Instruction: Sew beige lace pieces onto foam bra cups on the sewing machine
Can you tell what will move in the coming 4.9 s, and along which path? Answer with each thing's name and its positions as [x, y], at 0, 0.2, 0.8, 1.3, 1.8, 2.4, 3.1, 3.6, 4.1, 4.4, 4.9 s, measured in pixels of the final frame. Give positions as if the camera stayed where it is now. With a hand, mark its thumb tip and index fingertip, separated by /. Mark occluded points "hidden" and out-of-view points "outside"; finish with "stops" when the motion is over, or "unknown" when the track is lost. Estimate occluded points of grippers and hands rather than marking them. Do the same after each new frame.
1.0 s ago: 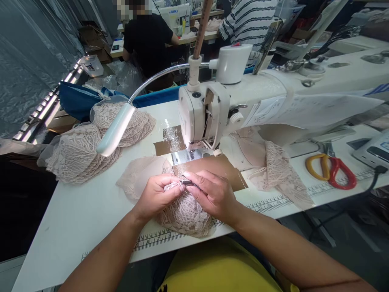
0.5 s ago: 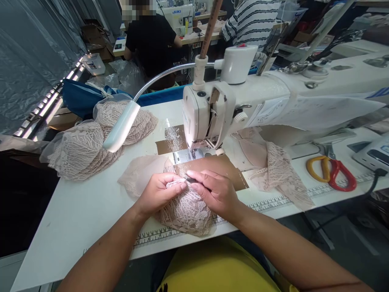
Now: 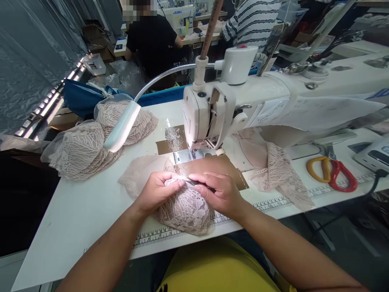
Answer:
beige lace-covered bra cup: [184, 208] [184, 209] [187, 215] [185, 221] [184, 216] [178, 221] [175, 221] [174, 224] [172, 226] [167, 230] [163, 218]
small black thread snips: [202, 185] [198, 184] [203, 184] [216, 176] [201, 187] [214, 176] [217, 173] [214, 182] [212, 186] [215, 173] [223, 219]
left hand: [185, 182]/[185, 184] [186, 183]/[187, 184] [191, 189]/[189, 191] [193, 197]/[191, 201] [186, 187]/[190, 188] [189, 194]/[187, 196] [186, 195]/[188, 197] [188, 198]/[188, 202] [185, 204]/[184, 208] [180, 209]/[181, 212] [174, 189]/[173, 193]
right hand: [196, 185]/[189, 177] [194, 187]/[188, 180] [190, 188]/[189, 179] [206, 173]/[209, 181] [191, 192]/[183, 184] [200, 174]/[204, 182] [205, 173]/[202, 180] [201, 182]/[207, 189] [203, 179]/[207, 184] [207, 168]/[206, 169] [218, 212]/[199, 211]

